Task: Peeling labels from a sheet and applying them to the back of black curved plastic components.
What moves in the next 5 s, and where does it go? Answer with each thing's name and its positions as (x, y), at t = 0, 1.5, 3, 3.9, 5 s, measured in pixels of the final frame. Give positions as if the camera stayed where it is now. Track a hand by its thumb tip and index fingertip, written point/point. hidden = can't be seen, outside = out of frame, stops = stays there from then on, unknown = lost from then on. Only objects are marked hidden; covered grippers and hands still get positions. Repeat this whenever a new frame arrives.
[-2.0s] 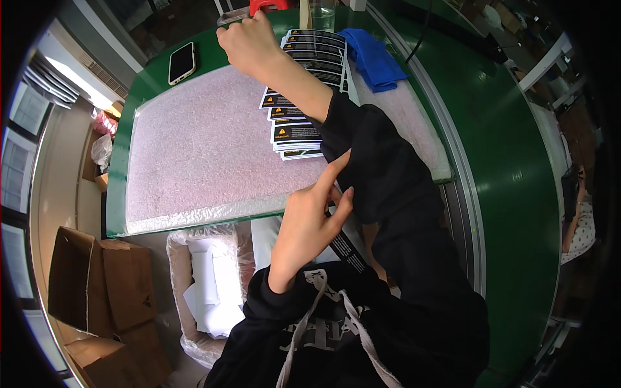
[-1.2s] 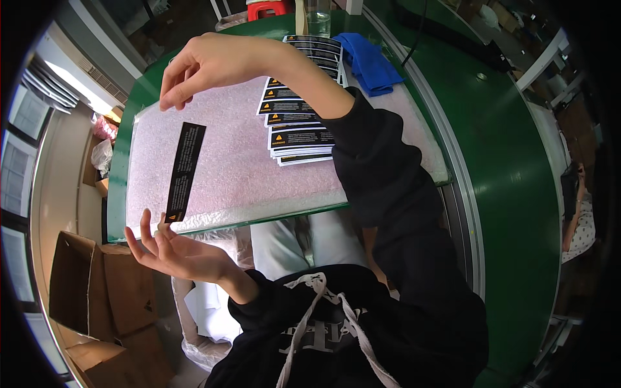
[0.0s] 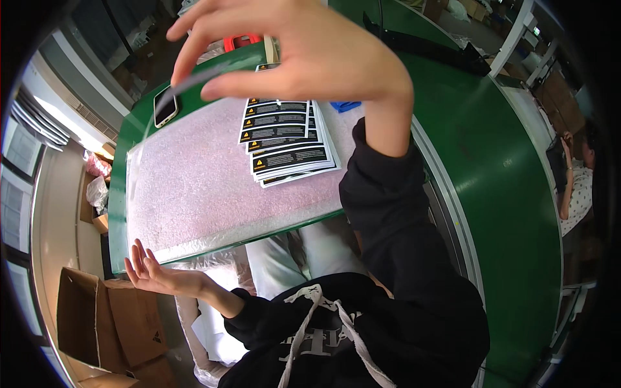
black warning label: (199, 78) hidden (172, 332) (352, 173) (353, 171)
black curved plastic panel: (429, 50) (520, 67) (277, 186) (250, 189) (264, 177)
left hand: (143, 260)/(129, 256) (183, 242)/(161, 240) (198, 278)/(165, 262) (288, 257)/(244, 205) (297, 220)/(253, 182)

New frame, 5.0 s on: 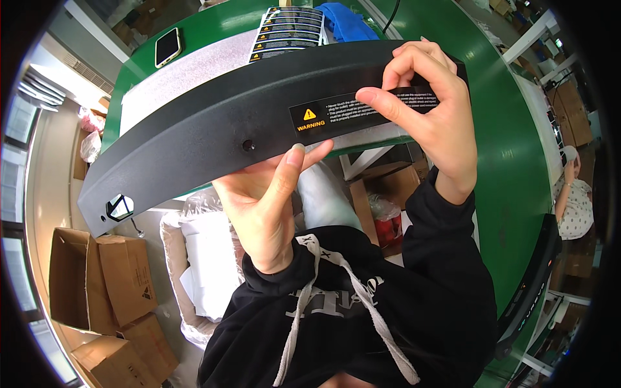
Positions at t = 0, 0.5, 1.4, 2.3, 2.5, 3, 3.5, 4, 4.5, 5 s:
black warning label: (361, 110) (360, 112) (355, 116) (367, 113) (364, 118) (381, 121) (503, 290) (514, 238) hidden hidden
black curved plastic panel: (262, 116) (260, 120) (371, 103) (383, 97) (316, 104) (258, 139) (428, 123) (546, 198) (506, 136) (496, 118)
left hand: (295, 154)/(251, 110) (294, 143)/(251, 107) (284, 146)/(241, 110) (273, 151)/(242, 123) (280, 163)/(260, 130) (322, 153)/(285, 125) (462, 305)/(504, 257) (496, 260)/(538, 198) (153, 373)/(119, 331) (136, 344)/(115, 305)
right hand: (367, 96)/(395, 92) (365, 98)/(396, 92) (394, 91)/(410, 37) (420, 102)/(474, 60) (284, 183)/(270, 169) (467, 139)/(494, 116) (561, 250)/(560, 220) (529, 278)/(511, 261) (529, 159)/(515, 174) (506, 116)/(509, 135)

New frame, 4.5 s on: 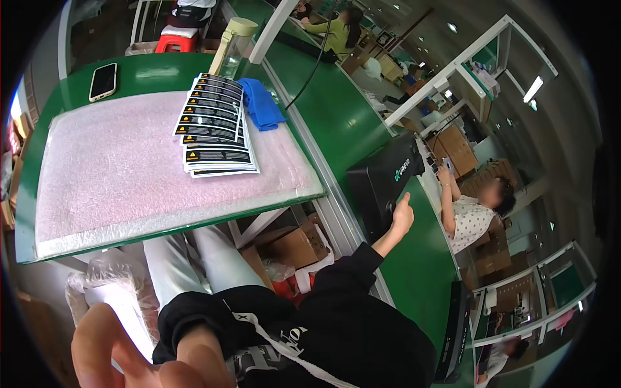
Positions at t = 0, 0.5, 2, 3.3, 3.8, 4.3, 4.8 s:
black curved plastic panel: (386, 179) (379, 169) (413, 167) stops
sheet of warning labels: (212, 107) (212, 107) (205, 113) (201, 90) (190, 93) stops
left hand: outside/(100, 371) outside/(66, 351) (57, 297)/(49, 223) (184, 99)/(185, 98) (194, 109)/(194, 112) stops
right hand: (409, 191)/(399, 208) (385, 166)/(389, 180) (211, 105)/(211, 102) (202, 113)/(210, 95) (200, 116)/(205, 96) (204, 115)/(209, 110) (204, 114)/(207, 108)

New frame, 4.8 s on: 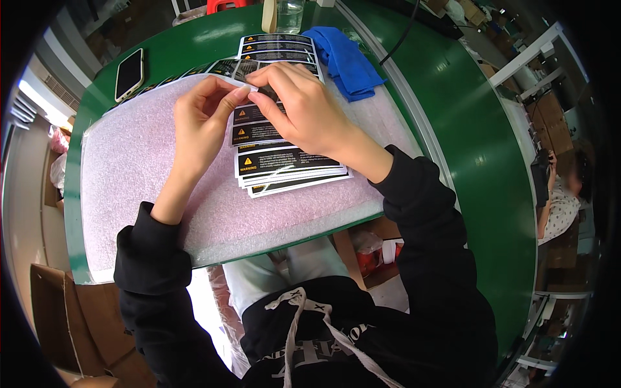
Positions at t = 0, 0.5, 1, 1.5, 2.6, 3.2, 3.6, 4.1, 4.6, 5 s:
sheet of warning labels: (221, 68) (210, 63) (266, 67) (270, 85) stops
black warning label: hidden hidden (354, 21) (293, 44) (261, 32) (268, 25) (266, 18) (250, 26) (233, 31) (222, 36)
black warning label: hidden hidden (366, 41) (309, 64) (284, 94) (264, 113) (261, 109) (260, 106) (259, 100) (259, 96)
left hand: (243, 91)/(242, 94) (241, 92)/(240, 91) (244, 106)/(248, 109) (220, 75)/(248, 85) (229, 91)/(241, 55) (215, 93)/(229, 55) (209, 89)/(223, 52) (202, 83)/(218, 54) (185, 80)/(206, 60) (179, 80)/(199, 60)
right hand: (254, 96)/(259, 85) (253, 88)/(263, 79) (389, 14)/(380, 12) (322, 40)/(330, 28) (264, 143)/(253, 104) (262, 116)/(258, 107) (262, 112)/(255, 103) (264, 109)/(262, 105) stops

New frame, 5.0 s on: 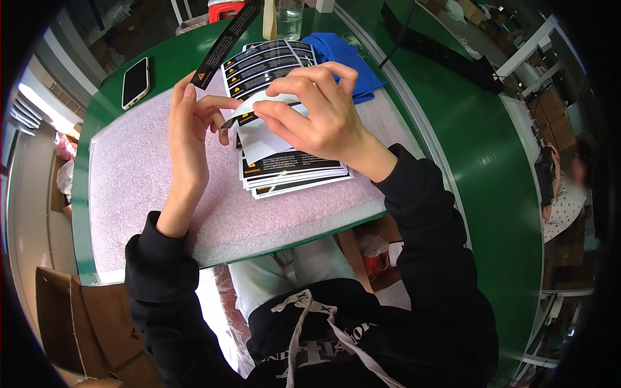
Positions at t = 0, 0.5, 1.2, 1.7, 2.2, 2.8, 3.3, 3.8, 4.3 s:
black warning label: (225, 45) (221, 48) (218, 51) (212, 55) (236, 30) (200, 22) hidden hidden (36, 259)
black warning label: (262, 101) (262, 99) (260, 101) (269, 19) (499, 87) (518, 111) hidden (334, 133) (253, 327)
black curved plastic panel: (445, 55) (445, 55) (445, 55) (445, 55) (453, 72) (471, 89) (559, 75) (137, 134) (239, 279)
left hand: (186, 87)/(204, 67) (184, 85)/(202, 65) (184, 85)/(203, 70) (191, 85)/(201, 71) (215, 89)/(214, 61) (204, 73)/(192, 38) (90, 291)/(55, 298) (132, 364)/(98, 361) (206, 280)/(99, 281)
right hand: (265, 113)/(263, 110) (266, 113)/(264, 110) (271, 118)/(264, 109) (331, 51)/(324, 22) (479, 81)/(499, 84) (506, 102)/(508, 108) unknown

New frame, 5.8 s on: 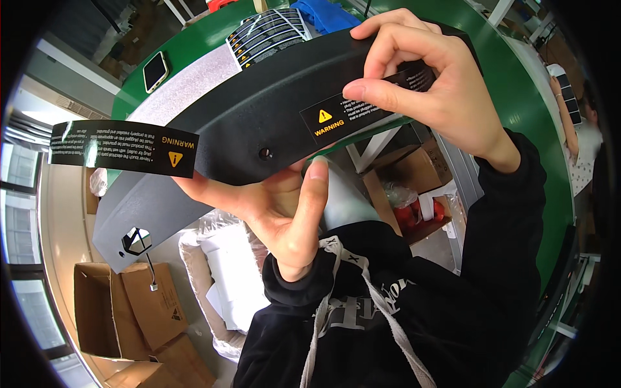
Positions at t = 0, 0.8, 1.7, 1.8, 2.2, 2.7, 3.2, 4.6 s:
black warning label: (124, 147) (126, 133) (112, 135) (113, 134) (110, 139) (113, 137) (113, 136) (120, 160)
black warning label: (367, 103) (370, 102) (382, 95) (382, 94) (375, 98) (373, 97) (375, 97) (372, 102)
black curved plastic panel: (267, 121) (275, 115) (274, 108) (277, 106) (290, 101) (315, 92) (321, 91) (327, 87)
left hand: (321, 156)/(160, 157) (303, 138)/(173, 139) (305, 127)/(168, 144) (302, 127)/(167, 143) (299, 130)/(167, 138) (288, 130)/(164, 135) (287, 131)/(163, 136) (283, 139)/(177, 150)
right hand: (360, 91)/(377, 85) (355, 101)/(378, 90) (404, 105)/(395, 63) (408, 96)/(413, 61) (415, 94)/(443, 75) (407, 94)/(441, 70) (409, 95)/(446, 73) (343, 171)/(334, 139)

